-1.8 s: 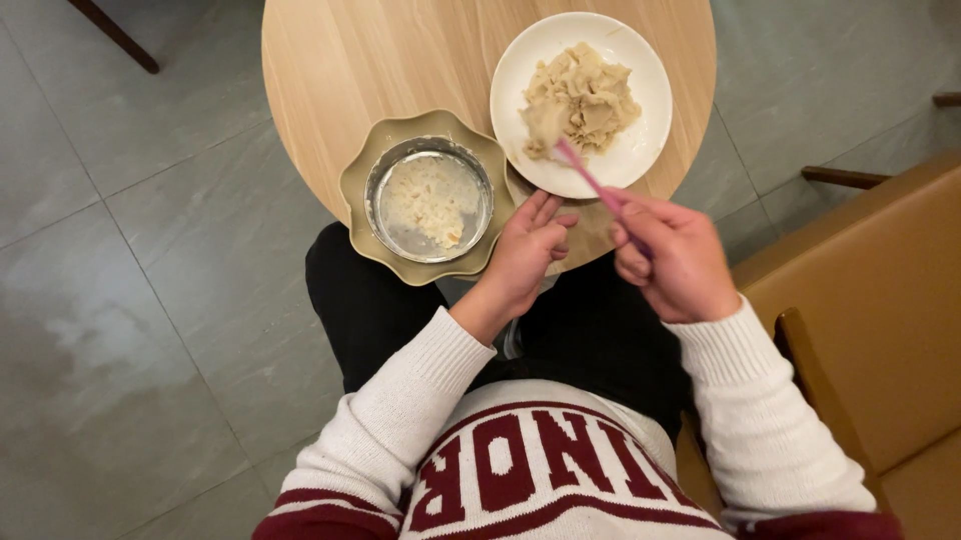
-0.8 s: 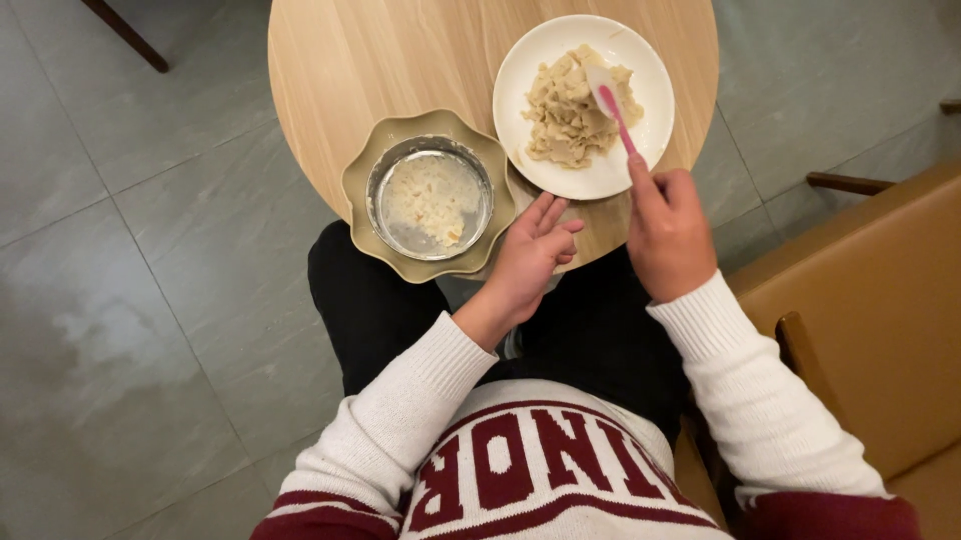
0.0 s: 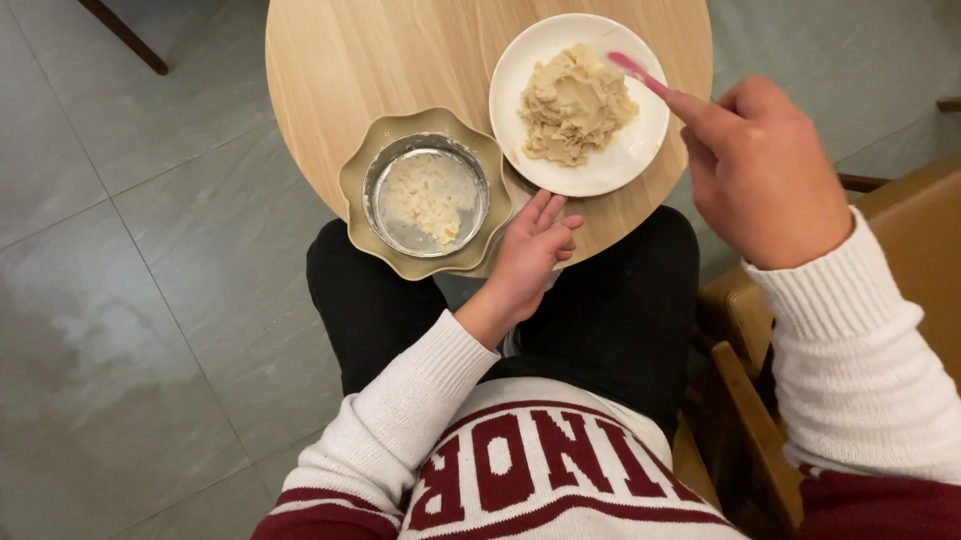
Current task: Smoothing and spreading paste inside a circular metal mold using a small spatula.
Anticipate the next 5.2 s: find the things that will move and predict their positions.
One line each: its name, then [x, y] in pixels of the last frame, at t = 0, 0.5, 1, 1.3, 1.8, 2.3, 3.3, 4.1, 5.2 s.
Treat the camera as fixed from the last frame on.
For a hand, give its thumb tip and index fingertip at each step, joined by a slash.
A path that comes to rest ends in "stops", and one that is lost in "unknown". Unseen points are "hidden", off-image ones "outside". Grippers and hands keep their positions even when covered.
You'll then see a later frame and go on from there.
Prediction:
pink spatula with translucent blade: [662, 90] [602, 158] [680, 155] [682, 153] [612, 203] [614, 167] [673, 206] [662, 241] [668, 190]
left hand: [566, 242]/[547, 187] [570, 241]/[550, 192] [576, 247]/[555, 193] [575, 250]/[555, 195] [575, 261]/[550, 196] [575, 263]/[553, 197] [587, 263]/[555, 200] [587, 262]/[561, 203] [587, 259]/[565, 198]
right hand: [686, 126]/[660, 86] [628, 203]/[608, 164] [713, 182]/[692, 160] [700, 197]/[695, 164] [639, 224]/[621, 204] [644, 203]/[635, 177] [701, 249]/[695, 219] [686, 292]/[667, 251] [708, 201]/[679, 197]

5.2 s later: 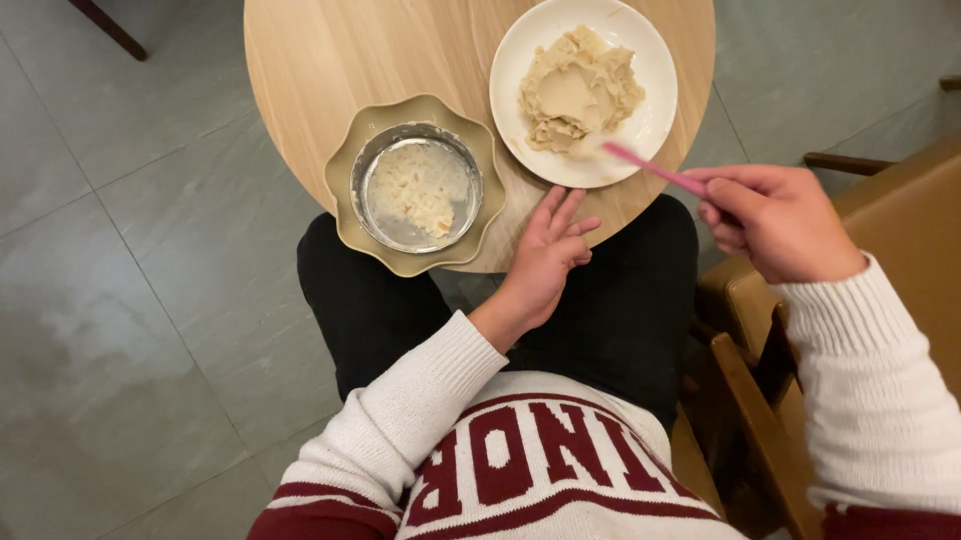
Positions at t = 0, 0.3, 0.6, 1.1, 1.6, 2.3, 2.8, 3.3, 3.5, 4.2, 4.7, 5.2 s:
pink spatula with translucent blade: [668, 175] [682, 121] [639, 144] [658, 128] [626, 139] [644, 125] [652, 219] [691, 185] [675, 181] [613, 138] [654, 141] [524, 192]
left hand: [584, 249]/[560, 184] [585, 248]/[561, 186] [587, 255]/[557, 189] [587, 254]/[557, 189] [588, 253]/[556, 189] [583, 253]/[553, 190] [586, 249]/[555, 188] [582, 247]/[558, 186] [583, 248]/[559, 187] [577, 251]/[548, 190] [568, 260]/[549, 201] [422, 264]/[334, 196]
right hand: [710, 186]/[680, 182] [712, 178]/[696, 140] [665, 184]/[656, 152] [682, 174]/[674, 143] [658, 182]/[641, 155] [671, 169]/[659, 139] [678, 254]/[666, 229] [724, 207]/[709, 187] [710, 184]/[692, 197] [649, 183]/[638, 153] [686, 190]/[685, 159] [575, 210]/[562, 193]

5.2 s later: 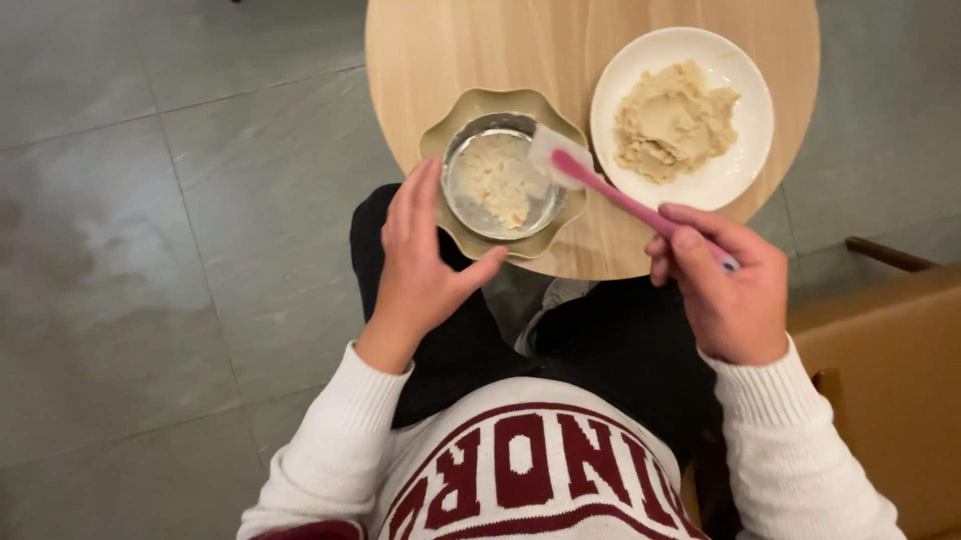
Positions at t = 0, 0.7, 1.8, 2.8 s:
pink spatula with translucent blade: [626, 201] [557, 213] [585, 197] [579, 197]
left hand: [504, 249]/[440, 163] [520, 248]/[457, 127] [529, 254]/[466, 128] [535, 244]/[491, 107]
right hand: [677, 229]/[664, 210] [549, 216]/[545, 202] [625, 174]/[610, 185] [612, 200]/[599, 193]

